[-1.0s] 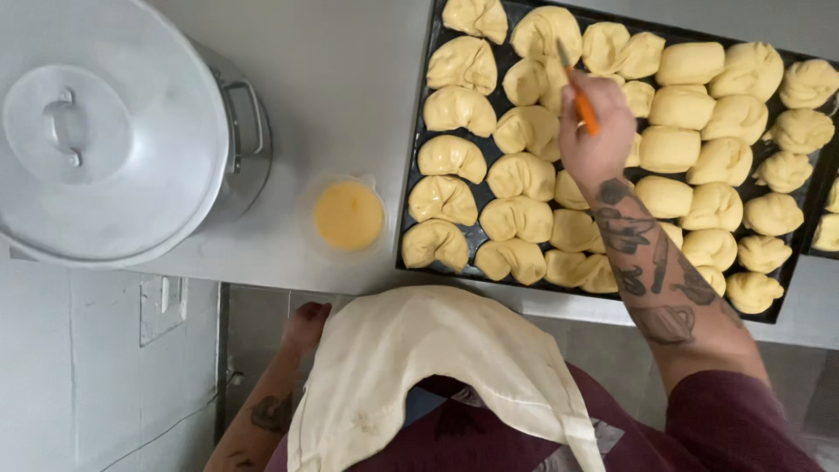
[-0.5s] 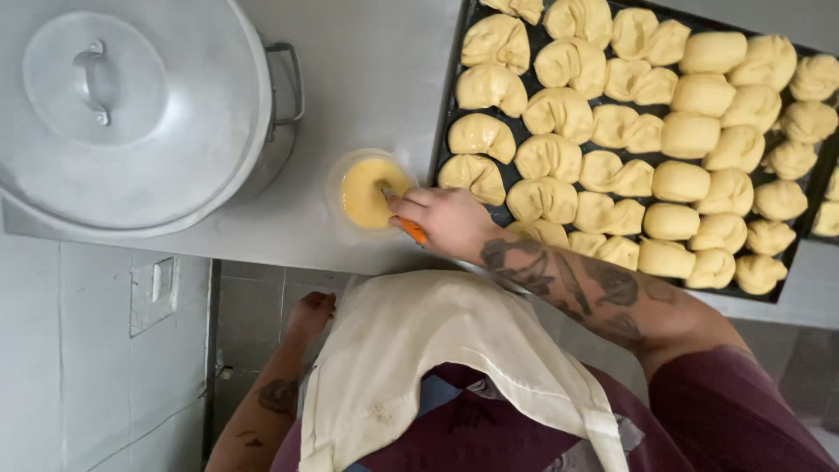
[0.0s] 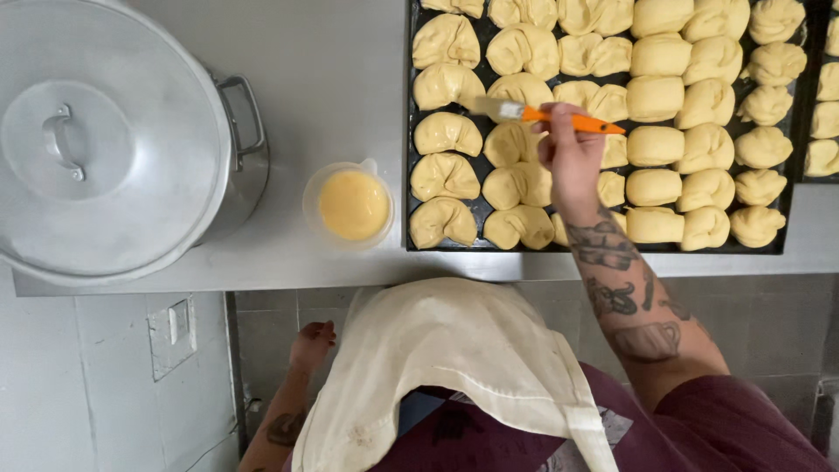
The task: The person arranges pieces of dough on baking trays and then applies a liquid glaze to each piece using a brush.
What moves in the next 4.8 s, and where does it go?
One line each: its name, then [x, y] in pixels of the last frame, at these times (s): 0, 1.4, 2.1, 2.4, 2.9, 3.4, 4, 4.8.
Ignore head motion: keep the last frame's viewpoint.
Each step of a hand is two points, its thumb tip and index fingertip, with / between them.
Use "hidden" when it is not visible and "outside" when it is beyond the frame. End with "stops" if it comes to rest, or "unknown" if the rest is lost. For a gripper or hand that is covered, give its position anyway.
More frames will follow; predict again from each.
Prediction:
pastry brush with orange handle: [544, 115] [604, 126] [384, 226] [541, 165] [551, 181] [599, 160] [613, 164] [539, 209]
left hand: [334, 321]/[329, 326] [350, 300]/[340, 306] [329, 318]/[323, 323] [325, 303]/[321, 308] [337, 288]/[332, 294] [357, 312]/[351, 316] [354, 303]/[346, 309] [285, 325]/[280, 330]
right hand: [562, 104]/[547, 107] [611, 120]/[599, 117] [372, 234]/[371, 226] [556, 156]/[540, 155] [538, 176]/[534, 173] [595, 161]/[590, 149] [617, 154]/[610, 151] [546, 201]/[540, 200]

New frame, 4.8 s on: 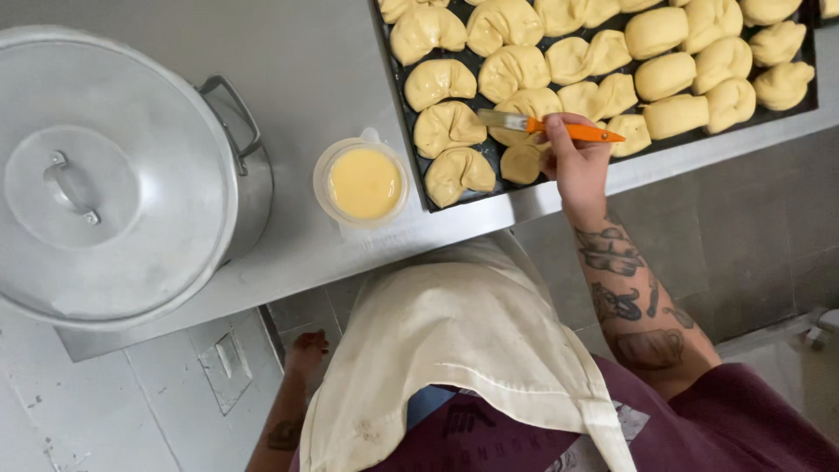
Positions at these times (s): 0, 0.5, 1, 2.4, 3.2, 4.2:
pastry brush with orange handle: [549, 127] [573, 137] [623, 108] [594, 199] [577, 215] [397, 186]
left hand: [328, 326]/[323, 332] [347, 285]/[344, 289] [374, 295]/[371, 301] [339, 286]/[336, 292] [371, 286]/[365, 292] [349, 298]/[351, 307]
right hand: [554, 116]/[547, 118] [562, 126]/[555, 130] [614, 100]/[606, 95] [589, 196]/[584, 188] [567, 216]/[563, 204] [387, 191]/[385, 190]

